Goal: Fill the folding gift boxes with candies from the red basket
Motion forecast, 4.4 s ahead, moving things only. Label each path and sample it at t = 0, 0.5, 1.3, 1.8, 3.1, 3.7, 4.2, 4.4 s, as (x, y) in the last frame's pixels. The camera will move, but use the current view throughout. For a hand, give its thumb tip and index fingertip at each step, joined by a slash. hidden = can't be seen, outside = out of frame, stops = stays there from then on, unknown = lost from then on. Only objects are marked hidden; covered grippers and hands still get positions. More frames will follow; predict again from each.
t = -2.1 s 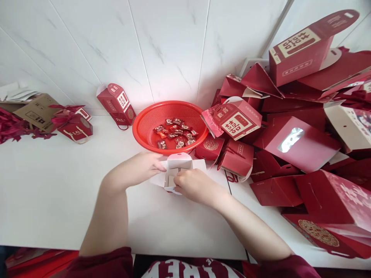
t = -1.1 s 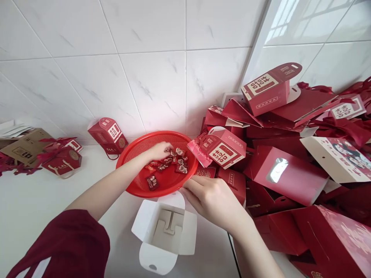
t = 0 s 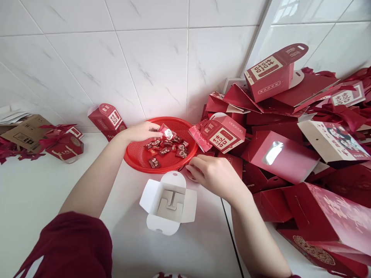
red gift box with round gold emblem: (169, 205) (169, 205) (164, 203) (155, 216) stops
dark red wrapped candy: (166, 132) (169, 202) (164, 199) stops
orange-red candy with gold lettering: (153, 152) hidden hidden (175, 182) (178, 184) (179, 179) (181, 187) (182, 181)
left hand: (164, 137)/(162, 139) (153, 156)/(155, 153) (151, 160)/(152, 156) (172, 166)/(164, 189) (174, 189)/(167, 200) (175, 188)/(174, 187) (170, 185)/(172, 187) (172, 186)/(172, 186)
right hand: (192, 166)/(198, 173) (173, 204)/(179, 202) (172, 240)/(172, 222) (173, 196)/(182, 194) (180, 182)/(185, 197) (182, 183)/(186, 191) (179, 194)/(177, 188) (179, 191)/(180, 186)

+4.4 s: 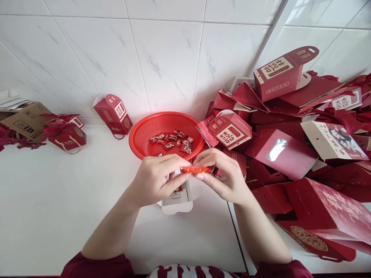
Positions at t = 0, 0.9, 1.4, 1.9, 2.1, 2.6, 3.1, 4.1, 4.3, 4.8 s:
red gift box with round gold emblem: (176, 198) (176, 198) (176, 189) (175, 188) (174, 188) (174, 187) (174, 187) (175, 193) stops
orange-red candy with gold lettering: (195, 170) (177, 198) (175, 194) (175, 193) (175, 192) (175, 191) (176, 190) (178, 197) stops
red candy with round white label: hidden hidden hidden hidden hidden hidden hidden (180, 156) (184, 165) (182, 170)
left hand: (189, 173)/(189, 173) (163, 155)/(162, 159) (159, 143)/(158, 143) (162, 139)/(166, 138) (166, 141)/(170, 138) (165, 140)/(170, 134) (169, 141)/(171, 136) (184, 159)/(186, 153) (184, 165)/(187, 165) (179, 164)/(181, 170)
right hand: (197, 177)/(198, 173) (183, 199)/(183, 195) (185, 210)/(178, 208) (184, 211)/(178, 208) (183, 211)/(177, 208) (182, 210)/(178, 207) (182, 210)/(178, 207) (190, 164)/(188, 168) (188, 171)/(186, 176) (185, 180)/(180, 178)

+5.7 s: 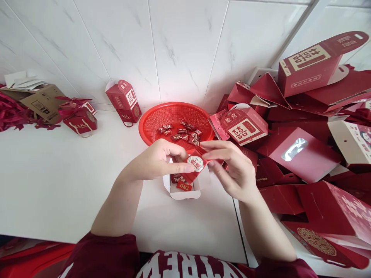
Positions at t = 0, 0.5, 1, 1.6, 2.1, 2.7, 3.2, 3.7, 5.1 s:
red candy with round white label: (194, 164) (193, 163) (189, 183) hidden hidden hidden hidden hidden hidden
left hand: (195, 168)/(185, 172) (194, 163)/(187, 169) (165, 144)/(165, 149) (178, 202)/(180, 176) (178, 183)/(174, 165) (182, 194)/(186, 173) (184, 195)/(187, 175) (184, 185)/(191, 186) (183, 205)/(187, 175)
right hand: (212, 162)/(203, 160) (207, 159)/(207, 158) (208, 164)/(201, 164) (203, 212)/(199, 171) (196, 184)/(198, 166) (193, 195)/(185, 188) (194, 189)/(191, 188) (193, 186)/(187, 185) (198, 182)/(195, 170)

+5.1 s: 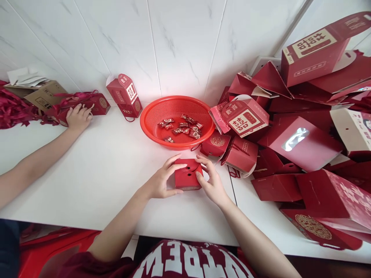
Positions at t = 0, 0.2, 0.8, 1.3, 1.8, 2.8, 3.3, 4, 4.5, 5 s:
red gift box with round gold emblem: (187, 175) (187, 174) (189, 175) (158, 160) (82, 81) (109, 72) (110, 70) (108, 71) (106, 70) (109, 68)
left hand: (184, 193)/(187, 165) (183, 193)/(186, 163) (184, 194)/(189, 168) (157, 170)/(149, 148) (75, 64)/(50, 50) (123, 76)/(86, 60) (127, 84)/(96, 73) (123, 85)/(100, 78) (124, 85)/(100, 81) unknown
right hand: (198, 172)/(195, 161) (197, 173)/(195, 161) (200, 170)/(198, 162) (205, 166)/(202, 162) (202, 165)/(198, 164) (200, 169)/(195, 168) (199, 169)/(194, 168) (198, 170)/(193, 169) (197, 173)/(190, 170) (204, 164)/(198, 160)

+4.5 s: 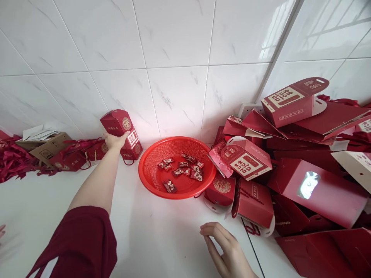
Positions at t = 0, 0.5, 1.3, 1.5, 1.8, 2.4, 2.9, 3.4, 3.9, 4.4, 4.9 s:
red gift box with double-happiness label: (250, 160) (250, 160) (249, 169) (204, 234) (190, 271) (201, 270) (196, 254) (179, 240) (190, 239) (192, 238) (197, 239)
right hand: (211, 240)/(202, 238) (219, 228)/(210, 222) (267, 174)/(267, 172) (229, 241)/(236, 240) outside outside outside/(228, 267) (209, 253)/(200, 241) (209, 257)/(206, 256) (206, 262)/(205, 257) (203, 267)/(198, 266)

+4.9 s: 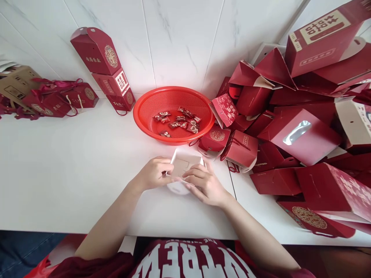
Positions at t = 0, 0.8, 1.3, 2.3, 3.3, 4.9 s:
red gift box with double-happiness label: (185, 171) (190, 179) (185, 166) stops
dark red wrapped candy: hidden hidden hidden hidden (184, 105) (184, 166)
left hand: (181, 181)/(163, 177) (185, 195)/(166, 181) (182, 180)/(168, 180) (165, 132)/(164, 132) (186, 107)/(181, 110) (172, 140)/(175, 132)
right hand: (189, 184)/(185, 185) (198, 162)/(193, 160) (188, 184)/(187, 174) (187, 182)/(186, 177) stops

